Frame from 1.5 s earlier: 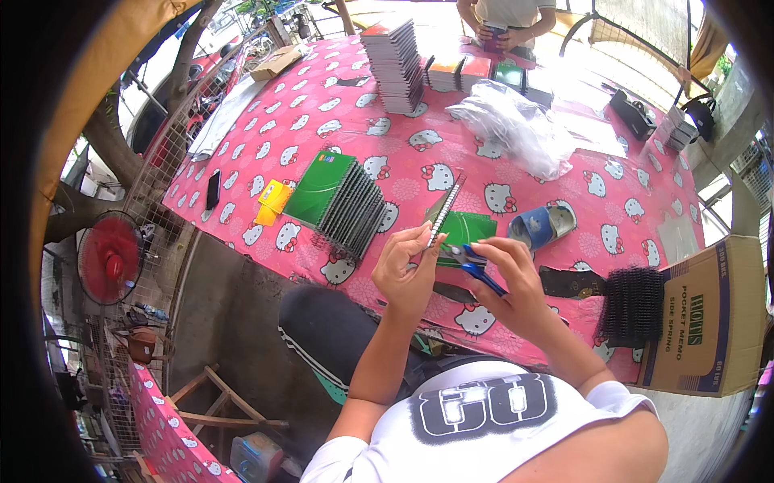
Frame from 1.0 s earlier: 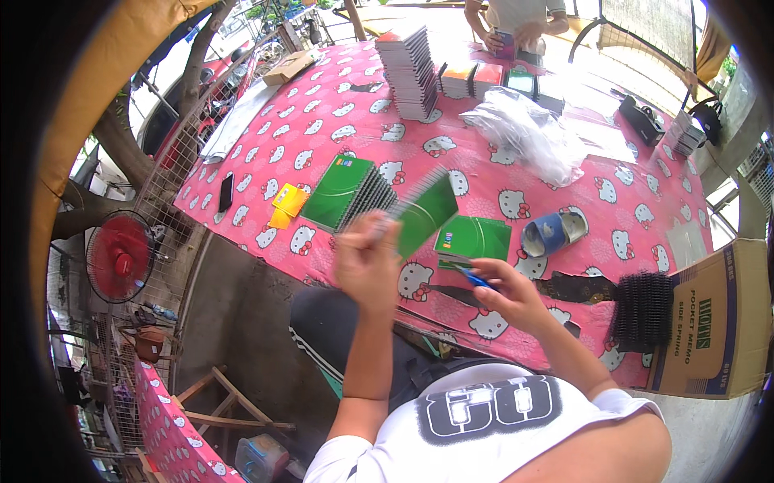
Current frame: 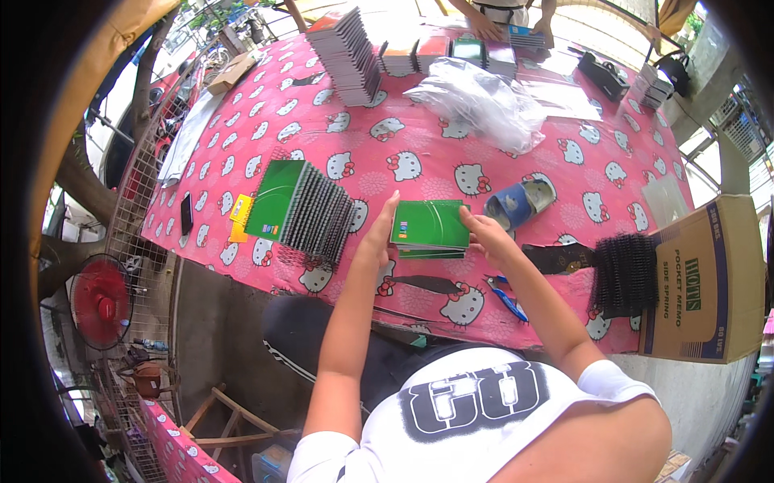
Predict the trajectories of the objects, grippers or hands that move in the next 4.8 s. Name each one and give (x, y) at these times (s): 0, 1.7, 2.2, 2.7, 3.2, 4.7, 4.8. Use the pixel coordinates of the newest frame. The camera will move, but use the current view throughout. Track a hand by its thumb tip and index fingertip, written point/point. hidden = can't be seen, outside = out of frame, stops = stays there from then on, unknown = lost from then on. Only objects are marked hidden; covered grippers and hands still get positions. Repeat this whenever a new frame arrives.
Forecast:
blue slide sandal: (520, 202) (520, 202) (520, 202) (520, 202) (520, 202) (507, 191) (524, 196)
green pocket notebook: (431, 225) (432, 258) (426, 254) (428, 253) (429, 253) (422, 257) (424, 258)
left hand: (398, 193)/(412, 213) (438, 252)/(433, 247) (439, 252)/(432, 243) (443, 254)/(434, 245) (438, 252)/(432, 238) (441, 254)/(420, 243) (443, 254)/(421, 241)
right hand: (458, 208)/(455, 221) (598, 253)/(614, 252) (578, 243)/(581, 234) (465, 244)/(464, 232) (459, 254)/(456, 239) (517, 196)/(521, 169) (500, 214)/(497, 185)

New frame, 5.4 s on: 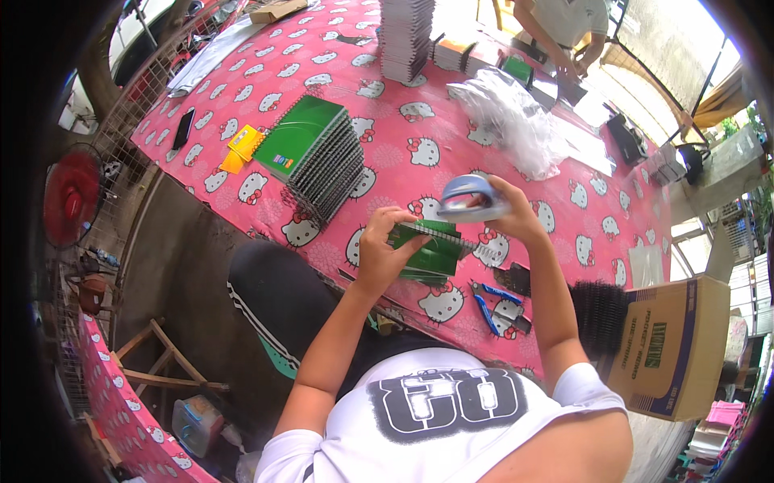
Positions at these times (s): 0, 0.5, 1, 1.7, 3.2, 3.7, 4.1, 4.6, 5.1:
blue-handled cutting pliers: (490, 304) (490, 304) (488, 294) (442, 286) (486, 311) stops
blue slide sandal: (473, 199) (473, 184) (503, 223) stops
green pocket notebook: (431, 244) (426, 242) (417, 222) (414, 219) (300, 129) stops
green pocket notebook: (435, 253) (435, 253) (435, 253) (435, 253) (435, 253) (423, 245) (421, 242) (431, 237) (454, 229)
black spiral binding coil: (445, 237) (439, 225) (427, 212) (428, 215) hidden hidden hidden hidden hidden
left hand: (424, 238)/(414, 220) (394, 231)/(393, 216) (417, 235)/(404, 228) (413, 242)/(412, 240) (412, 190)/(418, 170) (436, 226)/(436, 216) (436, 222)/(434, 212) (384, 225)/(381, 211) (414, 221)/(415, 216)
right hand: (478, 216)/(476, 195) (497, 203)/(498, 178) (479, 310)/(490, 288) (443, 288)/(436, 264) (538, 252)/(551, 254) (526, 258)/(528, 255) (468, 246)/(479, 243) (451, 240)/(458, 242) (478, 233)/(474, 226)

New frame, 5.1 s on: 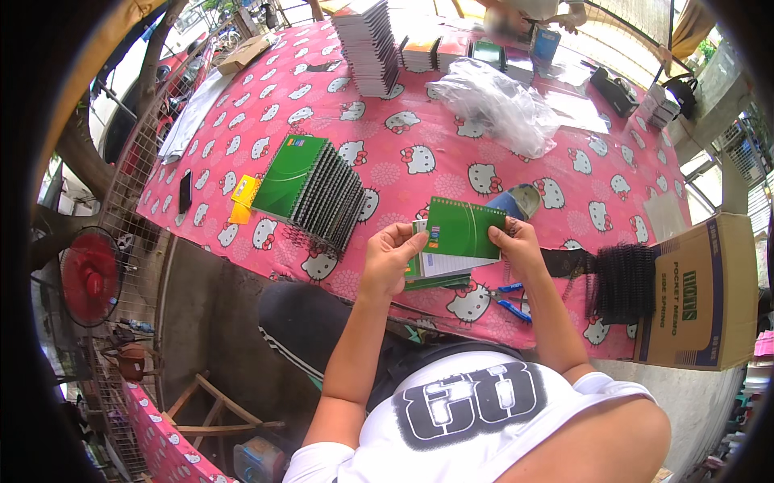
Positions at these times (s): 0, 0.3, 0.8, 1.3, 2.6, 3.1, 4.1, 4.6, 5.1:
blue slide sandal: (515, 203) (515, 203) (515, 203) (515, 203) (515, 203) (515, 203) (515, 203) (515, 203) (497, 203)
green pocket notebook: (463, 231) (458, 233) (440, 236) (435, 247) (440, 249) (440, 247) (442, 243) (447, 248) (448, 246)
black spiral binding coil: hidden hidden hidden hidden (472, 241) (469, 239) (484, 238) (485, 243) (491, 246)
left hand: (422, 233)/(423, 227) (414, 233)/(410, 228) (416, 248)/(397, 213) (421, 254)/(408, 229) (450, 245)/(447, 235) (449, 244)/(442, 233) (461, 242)/(448, 232) (449, 248)/(447, 237) (459, 248)/(454, 232)
right hand: (488, 228)/(483, 222) (482, 234)/(484, 227) (459, 245)/(469, 233) (456, 254)/(457, 236) (467, 246)/(463, 235) (465, 243)/(463, 235) (485, 246)/(472, 229) (473, 245)/(477, 233) (529, 222)/(518, 199)

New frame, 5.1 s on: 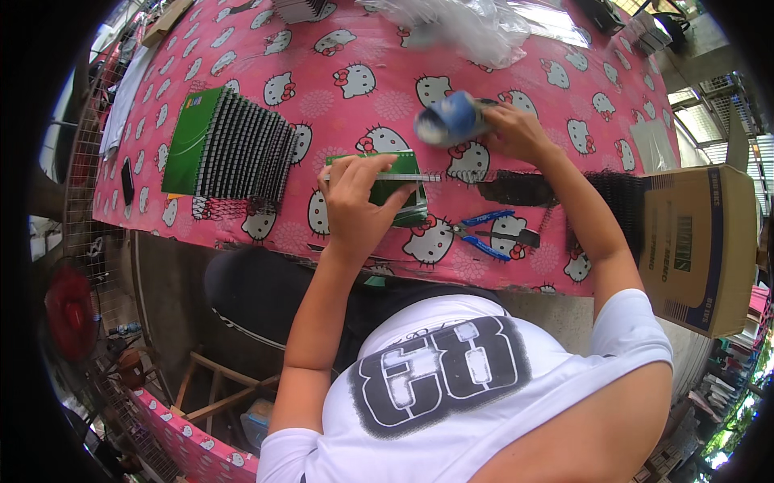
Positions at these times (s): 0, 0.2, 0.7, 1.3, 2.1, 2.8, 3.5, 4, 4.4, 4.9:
blue-handled cutting pliers: (480, 233) (480, 233) (480, 233) (480, 233) (480, 233) (480, 233) (480, 233) (480, 233) (480, 233) (461, 219)
blue slide sandal: (455, 120) (524, 113) (438, 135) (422, 121) (438, 113) (453, 108) stops
green pocket notebook: (387, 186) (385, 184) (385, 183) (383, 177) (386, 187) (380, 184) (386, 183) (384, 181) (387, 175) (366, 169)
black spiral binding coil: (445, 178) (439, 174) (423, 173) (411, 159) (410, 168) (386, 171) (390, 167) (375, 169) (398, 154) (374, 148)
left hand: (404, 183)/(394, 165) (405, 184)/(389, 170) (387, 173)/(367, 155) (370, 159)/(350, 141) (375, 176)/(359, 155) (375, 176)/(368, 166) (378, 177)/(367, 157) (361, 179)/(357, 159) (367, 180)/(358, 164) (366, 181)/(350, 179)
right hand: (495, 140)/(479, 114) (476, 138)/(469, 107) (452, 145)/(438, 124) (434, 138)/(417, 118) (447, 139)/(444, 109) (387, 173)/(393, 160) (400, 191)/(400, 161) (392, 198)/(398, 170) (416, 194)/(422, 160) (460, 241)/(462, 195)

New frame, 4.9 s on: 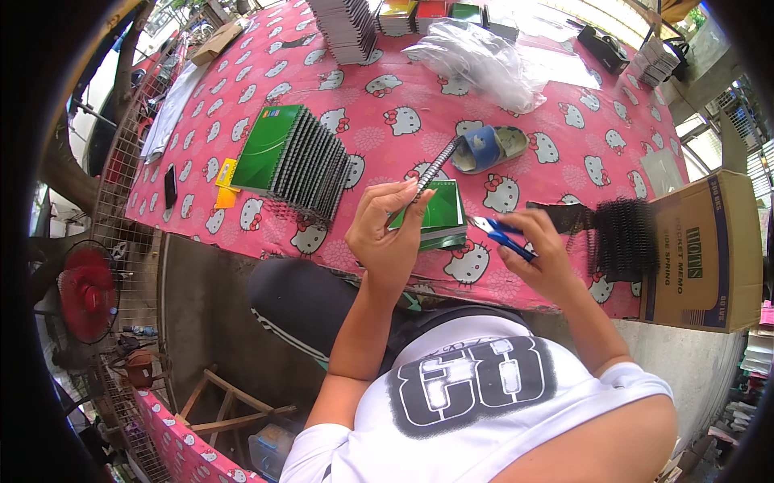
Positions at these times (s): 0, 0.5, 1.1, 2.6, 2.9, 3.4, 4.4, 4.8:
blue-handled cutting pliers: (501, 234) (465, 232) (510, 252) (517, 254) stops
green pocket notebook: (423, 187) (418, 184) (260, 147) stops
left hand: (426, 194)/(415, 189) (418, 202)/(410, 196) (220, 165)/(218, 176) (438, 206)/(435, 198) (444, 207)/(440, 196) (449, 204)/(442, 196) stops
right hand: (499, 256)/(501, 215) (463, 252)/(466, 205) (509, 261)/(517, 232) (553, 203)/(571, 206) (574, 228)/(585, 227) (586, 216)/(592, 214) (474, 190)/(471, 181) (469, 206)/(467, 198)

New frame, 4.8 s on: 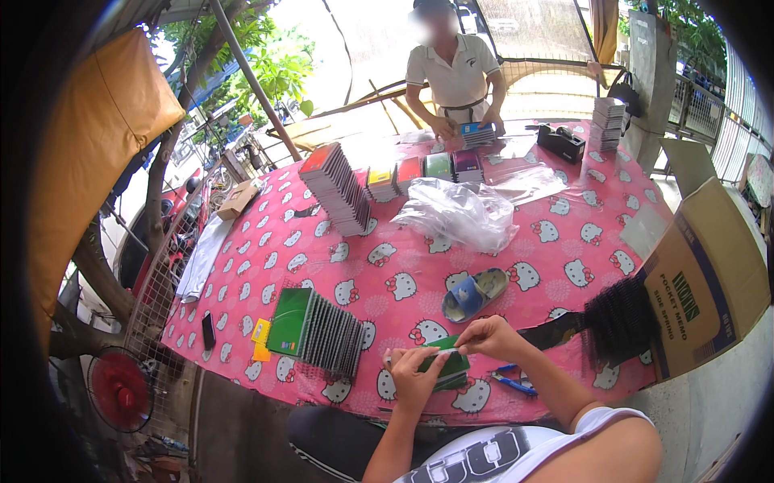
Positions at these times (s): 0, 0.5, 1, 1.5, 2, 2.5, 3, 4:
blue slide sandal: (474, 293) (474, 293) (474, 293) (473, 296) (480, 296) (495, 304) (471, 314) (485, 311)
black spiral binding coil: (467, 348) (460, 348) (455, 354) (473, 350) (475, 348) (475, 346) (448, 344) (435, 345)
left hand: (445, 356)/(435, 350) (442, 359)/(438, 349) (440, 361)/(437, 350) (446, 360)/(443, 347) (455, 358)/(441, 350) (452, 355)/(440, 347) (422, 350)/(412, 340) (417, 356)/(410, 344)
right hand: (459, 351)/(458, 344) (454, 354)/(452, 339) (451, 359)/(457, 351) (485, 308)/(482, 294) (492, 300)/(497, 283) (488, 323)/(478, 305) (470, 321)/(457, 305) (451, 354)/(446, 326)

